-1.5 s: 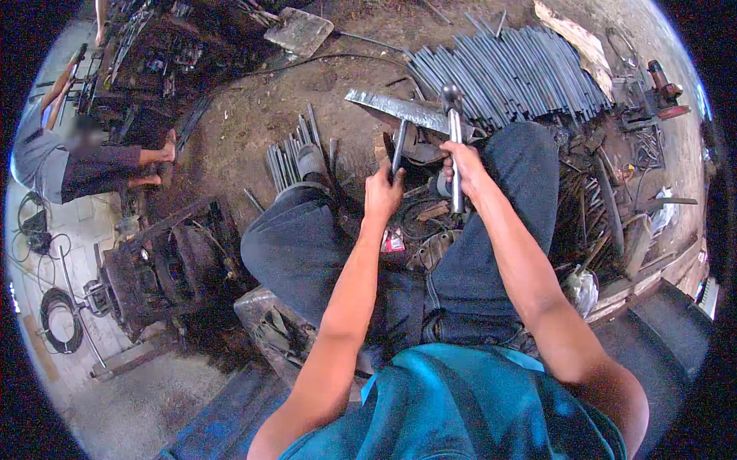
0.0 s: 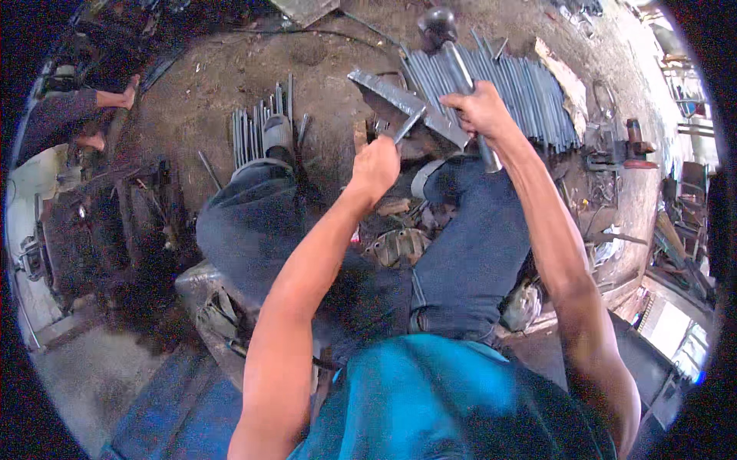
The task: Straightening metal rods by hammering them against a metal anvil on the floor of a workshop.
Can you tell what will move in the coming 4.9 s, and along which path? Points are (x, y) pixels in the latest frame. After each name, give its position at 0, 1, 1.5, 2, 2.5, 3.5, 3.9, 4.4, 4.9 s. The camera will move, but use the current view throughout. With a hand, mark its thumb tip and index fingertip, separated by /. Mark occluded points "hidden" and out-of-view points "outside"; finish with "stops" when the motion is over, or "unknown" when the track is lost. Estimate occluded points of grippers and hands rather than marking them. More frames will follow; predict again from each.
ball-peen hammer with steel handle: (463, 80) (569, 1) (457, 77) (452, 117) (515, 4) (444, 139) (443, 130) (449, 135) (449, 133)
gray metal rod: (381, 154) (381, 153) (372, 156) (385, 154) (380, 155) (378, 158) (388, 154) (400, 157) (360, 22)
left hand: (396, 152)/(383, 154) (388, 149)/(383, 151) (385, 152)/(378, 153) (392, 151)/(386, 155) (389, 153)/(386, 156) (402, 151)/(387, 154) (404, 149)/(383, 149) (395, 157)/(405, 151) (403, 61)/(366, 25)
right hand: (446, 97)/(460, 102) (522, 3)/(524, 20) (447, 103)/(457, 108) (440, 125)/(452, 124) (467, 16)/(479, 25) (427, 149)/(434, 154) (425, 142)/(429, 147) (430, 146)/(436, 153) (433, 146)/(438, 154)

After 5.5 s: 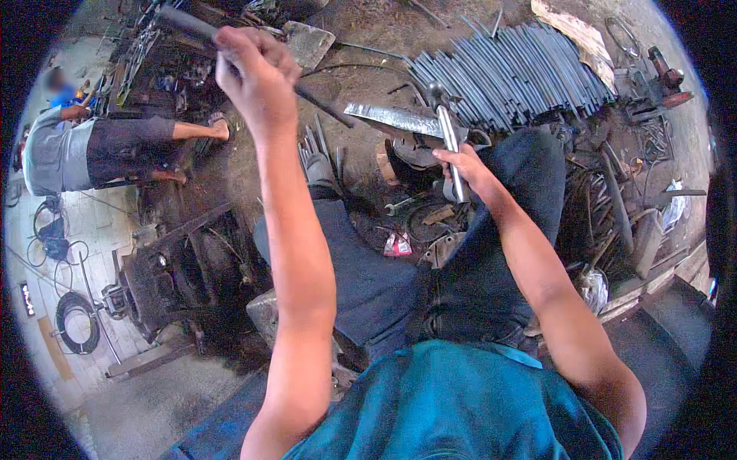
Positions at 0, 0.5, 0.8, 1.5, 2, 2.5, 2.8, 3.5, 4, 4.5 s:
gray metal rod: (265, 67) (401, 181) (398, 181) (402, 183) (414, 176) (409, 176) (415, 176) stops
left hand: (227, 33)/(271, 49) (409, 144)/(400, 157) (402, 131)/(402, 153) (407, 121)/(410, 146) (415, 129)/(410, 145) (415, 136)/(407, 148) (418, 134)/(412, 147) (420, 134)/(414, 146) (420, 136)/(413, 146) (421, 141)/(402, 142)
right hand: (435, 153)/(445, 159) (434, 152)/(442, 159) (434, 152)/(440, 159) (434, 151)/(436, 156) (437, 154)/(446, 160) (440, 155)/(455, 156) (448, 153)/(460, 126) (447, 158)/(444, 120) (444, 155)/(452, 115) (446, 155)/(475, 126)

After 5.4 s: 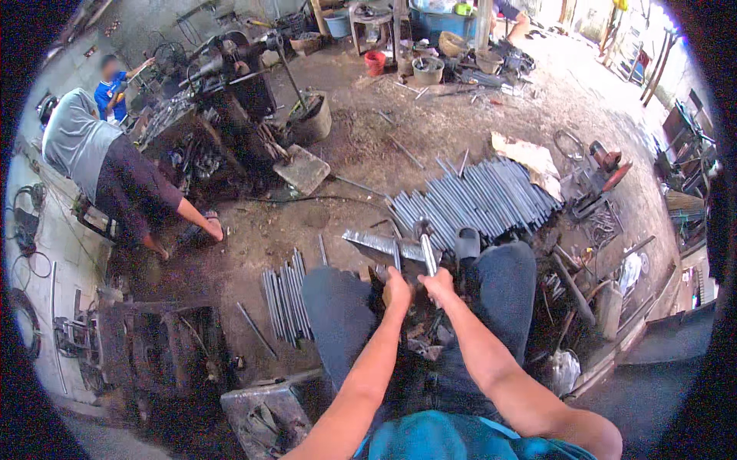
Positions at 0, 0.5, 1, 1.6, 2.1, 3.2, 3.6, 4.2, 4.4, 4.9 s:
ball-peen hammer with steel handle: (428, 255) (437, 253) (424, 266) (426, 269) (440, 267) (436, 275) (439, 275) (447, 208) (446, 188) (442, 227)
gray metal rod: (400, 293) (405, 294) (403, 294) (404, 293) (409, 293) (408, 300) (411, 299) (415, 301) stops
left hand: (407, 279)/(393, 275) (409, 277)/(397, 275) (410, 273)/(396, 273) (409, 262)/(405, 274) (416, 265)/(411, 277) (413, 271)/(409, 283) (418, 267)/(417, 283) (420, 273)/(420, 289) stops
right hand: (421, 277)/(431, 281) (425, 279)/(430, 275) (424, 293)/(435, 281) (422, 278)/(426, 285) (435, 270)/(434, 275) (437, 269)/(433, 273) (432, 262)/(437, 272) (433, 218)/(441, 215) (420, 197)/(434, 201) (428, 238)/(438, 233)

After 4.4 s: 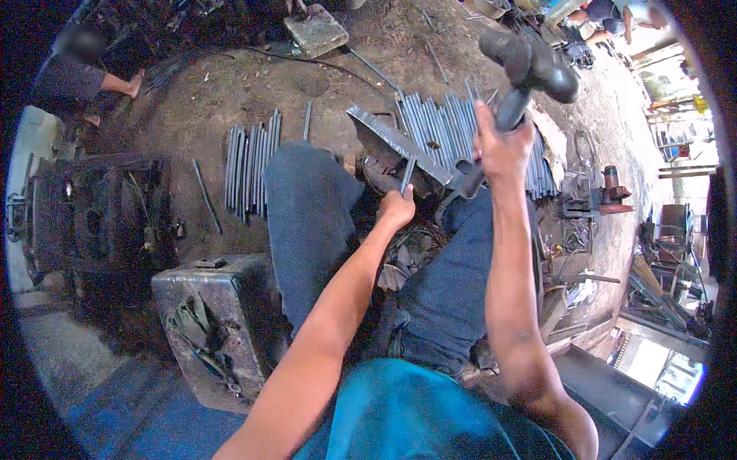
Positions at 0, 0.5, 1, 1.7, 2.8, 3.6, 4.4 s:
ball-peen hammer with steel handle: (507, 115) (461, 149) (487, 130) (538, 84) (442, 174) (448, 166) (450, 170)
right hand: (473, 108)/(485, 120) (442, 154)/(452, 153) (463, 140)/(473, 137) (494, 94)/(505, 94) (434, 187)/(440, 180) (441, 178)/(444, 177) (437, 178)/(442, 177)

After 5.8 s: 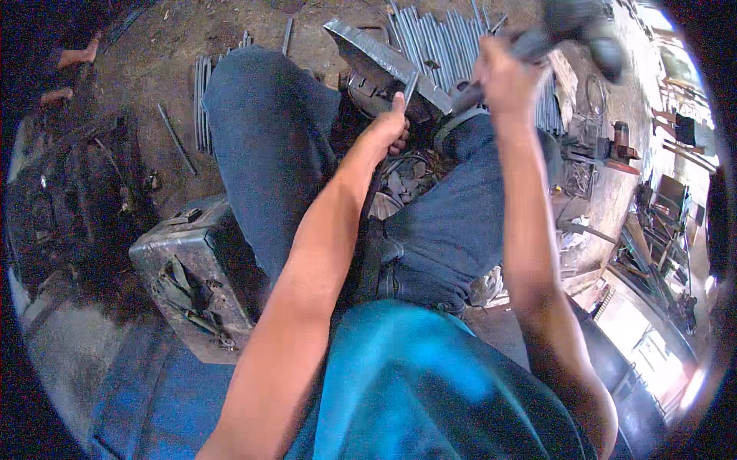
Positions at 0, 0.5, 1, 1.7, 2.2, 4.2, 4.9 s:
ball-peen hammer with steel handle: (530, 48) (544, 50) (439, 84) (534, 50) (564, 64) (549, 56) (612, 53)
left hand: (401, 94)/(408, 128) (405, 96)/(407, 122) (394, 104)/(394, 132) (403, 95)/(408, 126) stops
right hand: (485, 51)/(487, 52) (514, 22)/(524, 23) (435, 102)/(441, 101) (487, 41)/(495, 47) (532, 48)/(541, 46) (506, 61)/(508, 63) (577, 10)/(582, 25)

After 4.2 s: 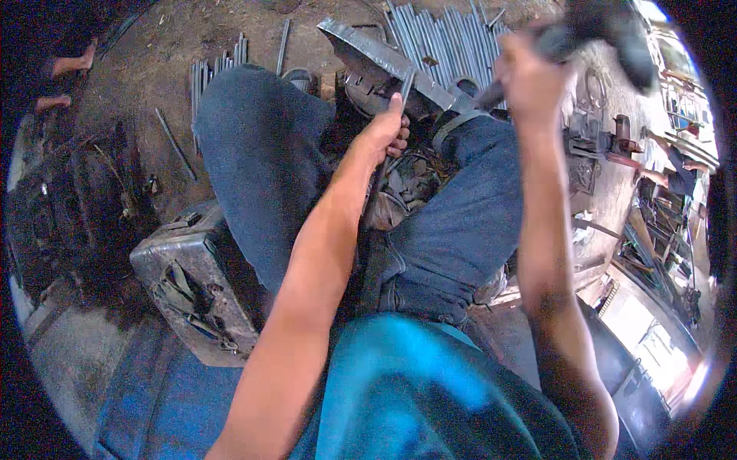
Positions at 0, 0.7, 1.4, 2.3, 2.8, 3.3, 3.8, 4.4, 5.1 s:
ball-peen hammer with steel handle: (546, 48) (610, 41) (540, 58) (580, 41) (447, 81) (555, 30) (537, 48) (463, 103) (463, 93)
left hand: (398, 95)/(407, 124) (399, 94)/(404, 121) (410, 99)/(405, 117) (404, 131)/(400, 132) (409, 128)/(406, 130) (410, 130)/(408, 134) (398, 100)/(395, 115) (399, 94)/(393, 113) (411, 101)/(411, 133)
right hand: (503, 55)/(505, 56) outside/(578, 13) (511, 44)/(521, 55) outside/(539, 10) (418, 80)/(435, 87) (514, 16)/(526, 36) (511, 39)/(521, 46) (444, 109)/(460, 107) (446, 85)/(457, 93)

